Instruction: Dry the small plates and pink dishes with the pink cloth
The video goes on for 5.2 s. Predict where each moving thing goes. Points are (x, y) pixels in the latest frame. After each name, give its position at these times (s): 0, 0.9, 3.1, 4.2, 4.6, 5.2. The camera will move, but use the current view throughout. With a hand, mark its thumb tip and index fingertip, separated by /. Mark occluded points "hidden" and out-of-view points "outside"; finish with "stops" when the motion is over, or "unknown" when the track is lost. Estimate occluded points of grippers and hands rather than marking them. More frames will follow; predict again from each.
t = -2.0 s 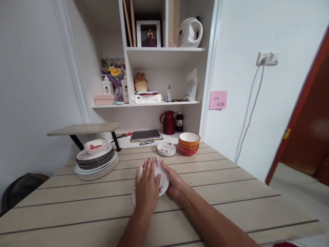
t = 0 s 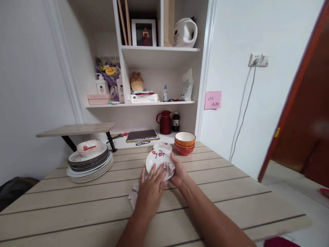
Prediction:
small white floral plate: (160, 165) (163, 160) (154, 174) (137, 177) (141, 177) (153, 182)
pink cloth: (139, 192) (139, 193) (162, 199) (156, 207) (161, 164) (150, 185)
right hand: (170, 153)/(158, 156) (173, 150)/(160, 153) (161, 156)/(151, 164) (154, 195)/(153, 183) (162, 162)/(163, 157) (149, 174)/(143, 171)

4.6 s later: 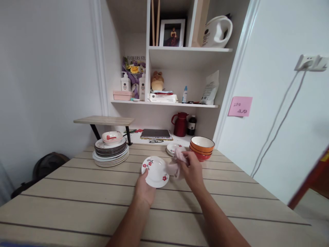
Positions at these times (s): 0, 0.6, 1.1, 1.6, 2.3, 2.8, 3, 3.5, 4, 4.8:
small white floral plate: (155, 172) (166, 179) (164, 174) (154, 172) (159, 173) (163, 177) (160, 173) (165, 178) stops
pink cloth: (177, 163) (164, 181) (163, 184) (166, 188) (162, 174) (166, 181) (173, 184) (172, 183) (169, 191) (171, 182)
left hand: (150, 168)/(153, 164) (159, 167)/(166, 167) (155, 167)/(163, 166) (149, 167)/(153, 163) (154, 166)/(156, 162) (158, 167)/(162, 164) (155, 166)/(157, 163) (160, 167)/(164, 165) (158, 167)/(165, 166) (160, 168)/(167, 166)
right hand: (178, 162)/(179, 157) (164, 170)/(157, 167) (165, 176)/(156, 173) (165, 178)/(157, 174) (163, 179)/(158, 169) (165, 176)/(158, 165) (171, 172)/(165, 167) (169, 169)/(163, 165) (164, 177)/(158, 170) (168, 169)/(167, 165)

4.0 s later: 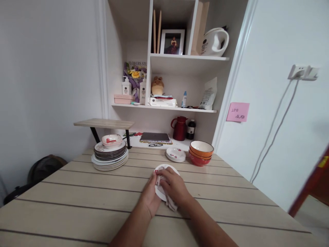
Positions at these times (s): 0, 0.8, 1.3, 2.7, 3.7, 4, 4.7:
pink cloth: (169, 196) (171, 186) (172, 199) (176, 193) (172, 199) (177, 195) (175, 192)
right hand: (163, 181)/(157, 174) (168, 173)/(166, 169) (159, 185)/(159, 183) (168, 176)/(167, 176) (162, 182)/(161, 179) (169, 174)/(169, 173) (170, 168)/(170, 167)

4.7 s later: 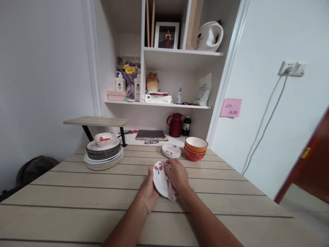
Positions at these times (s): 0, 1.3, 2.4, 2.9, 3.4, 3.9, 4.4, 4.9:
small white floral plate: (163, 179) (161, 181) (150, 174) (157, 178) (160, 182) (160, 175) (149, 173) (158, 178)
pink cloth: (171, 188) (167, 194) (167, 198) (172, 194) (169, 190) (165, 204) (170, 196) (172, 190)
left hand: (152, 166)/(164, 166) (155, 169)/(162, 167) (144, 168)/(151, 166) (145, 169)/(154, 166) (152, 169)/(161, 168) (146, 168)/(157, 167) (138, 168)/(146, 164) (148, 168)/(158, 167)
right hand: (166, 165)/(166, 164) (159, 172)/(158, 170) (156, 183)/(155, 180) (164, 172)/(164, 170) (163, 169)/(163, 167) (154, 180)/(153, 178) (161, 176)/(161, 175) (165, 169)/(166, 168)

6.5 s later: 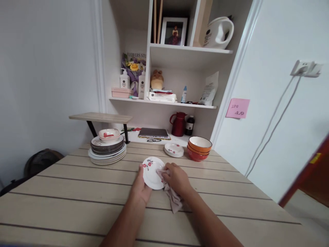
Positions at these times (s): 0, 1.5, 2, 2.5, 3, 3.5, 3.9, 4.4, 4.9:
small white floral plate: (155, 173) (151, 172) (160, 177) (162, 182) (161, 175) (161, 175) (165, 178) (164, 177) (159, 174)
pink cloth: (173, 196) (167, 205) (175, 193) (171, 193) (167, 201) (169, 189) (169, 198) (174, 202) (176, 193)
left hand: (144, 165)/(152, 164) (141, 166)/(149, 162) (150, 166)/(158, 166) (155, 166)/(165, 166) (151, 165)/(160, 165) (155, 167)/(161, 164) (159, 167)/(165, 166) (157, 166)/(165, 168) (156, 168)/(157, 163)
right hand: (165, 174)/(165, 172) (156, 179)/(156, 177) (169, 169)/(170, 168) (164, 168)/(164, 167) (158, 175)/(157, 172) (169, 165)/(169, 163) (160, 172)/(158, 170) (158, 182)/(156, 178) (169, 169)/(170, 167)

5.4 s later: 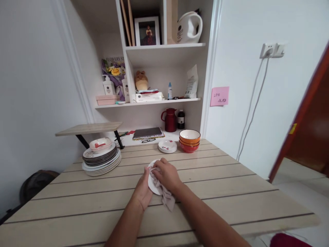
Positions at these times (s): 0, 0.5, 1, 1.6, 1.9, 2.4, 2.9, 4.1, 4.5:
small white floral plate: (157, 178) (150, 173) (153, 174) (157, 176) (146, 171) (157, 175) (154, 171) (148, 172) (157, 175)
pink cloth: (166, 194) (169, 198) (170, 189) (166, 190) (168, 192) (167, 189) (163, 204) (165, 200) (162, 209)
left hand: (150, 167)/(158, 166) (141, 168)/(149, 164) (146, 168)/(152, 165) (149, 167)/(158, 165) (136, 169)/(143, 163) (147, 167)/(156, 164) (142, 167)/(151, 165) (140, 168)/(147, 164) (148, 167)/(156, 166)
right hand: (155, 171)/(154, 169) (155, 178)/(155, 175) (163, 166)/(164, 165) (158, 165)/(159, 164) (159, 171)/(160, 170) (159, 165)/(160, 164) (149, 179)/(149, 177) (158, 170)/(159, 168) (152, 175)/(152, 174)

